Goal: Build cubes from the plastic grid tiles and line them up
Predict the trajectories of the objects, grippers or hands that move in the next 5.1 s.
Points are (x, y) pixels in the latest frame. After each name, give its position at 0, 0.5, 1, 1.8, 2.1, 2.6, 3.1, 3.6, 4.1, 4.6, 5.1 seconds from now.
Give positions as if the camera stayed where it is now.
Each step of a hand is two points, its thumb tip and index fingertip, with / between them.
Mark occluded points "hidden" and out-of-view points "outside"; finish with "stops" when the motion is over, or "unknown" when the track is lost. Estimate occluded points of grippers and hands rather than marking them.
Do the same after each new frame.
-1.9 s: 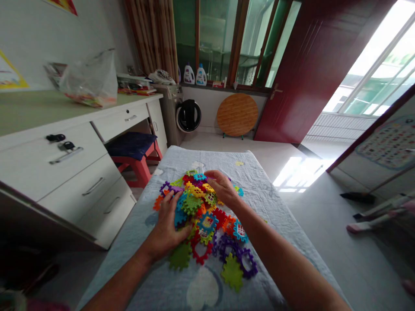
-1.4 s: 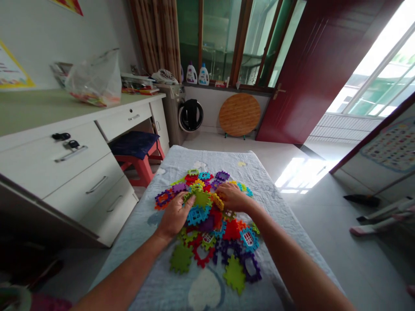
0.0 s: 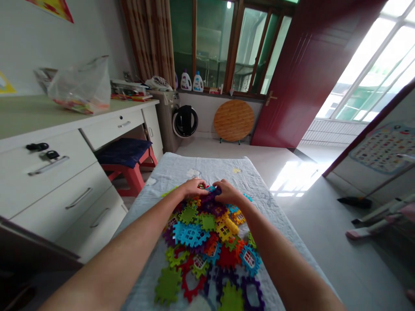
pile of colorful plastic grid tiles: (207, 238) (211, 240) (208, 239) (206, 234) (204, 230) (201, 232) (202, 235) (207, 236) stops
left hand: (208, 194)/(206, 190) (203, 243)/(209, 234) (186, 302)/(191, 237) outside (249, 285)/(250, 281) (226, 306)/(239, 271) (199, 253)/(201, 226) (200, 194)/(194, 188) (195, 226)/(195, 197) (186, 287)/(185, 231) (199, 287)/(197, 232)
right hand: (216, 199)/(213, 187) (246, 224)/(231, 223) (237, 206)/(238, 196) (267, 255)/(252, 227) (251, 231)/(246, 216) (224, 226)/(210, 209) (218, 220)/(216, 214) (237, 206)/(237, 203) (224, 214)/(227, 198) (231, 209)/(230, 198) (232, 209)/(229, 203)

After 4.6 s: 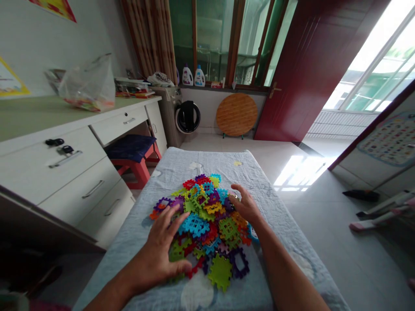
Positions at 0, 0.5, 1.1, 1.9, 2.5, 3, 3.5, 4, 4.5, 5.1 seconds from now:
light blue plastic grid tile: hidden hidden hidden hidden (202, 182) (202, 182) (202, 182) (204, 182) (215, 186) (227, 186)
left hand: (189, 261)/(187, 215) (200, 263)/(198, 216) (173, 187)/(174, 186) (178, 195)/(177, 186) (180, 197)/(184, 195) (177, 194)/(180, 192) stops
right hand: (231, 197)/(230, 187) (231, 197)/(228, 192) (199, 179)/(199, 171) (217, 174)/(212, 172) (226, 191)/(222, 186) (211, 197)/(204, 185) (220, 184)/(214, 176) (215, 186)/(205, 177) (220, 181)/(214, 182) (232, 183)/(230, 176)

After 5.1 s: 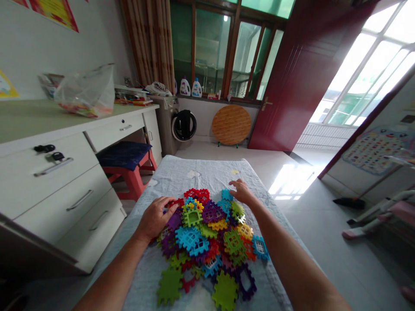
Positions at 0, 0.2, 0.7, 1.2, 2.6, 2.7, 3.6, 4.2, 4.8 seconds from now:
light blue plastic grid tile: (226, 195) (228, 193) (227, 194) (227, 192) (251, 183) stops
right hand: (231, 192)/(228, 185) (228, 198)/(226, 188) (226, 200)/(223, 189) (227, 197)/(226, 189) (254, 188)/(248, 176) (254, 190)/(248, 177) (250, 187)/(255, 182) (245, 182)/(249, 176) (200, 199)/(194, 196)

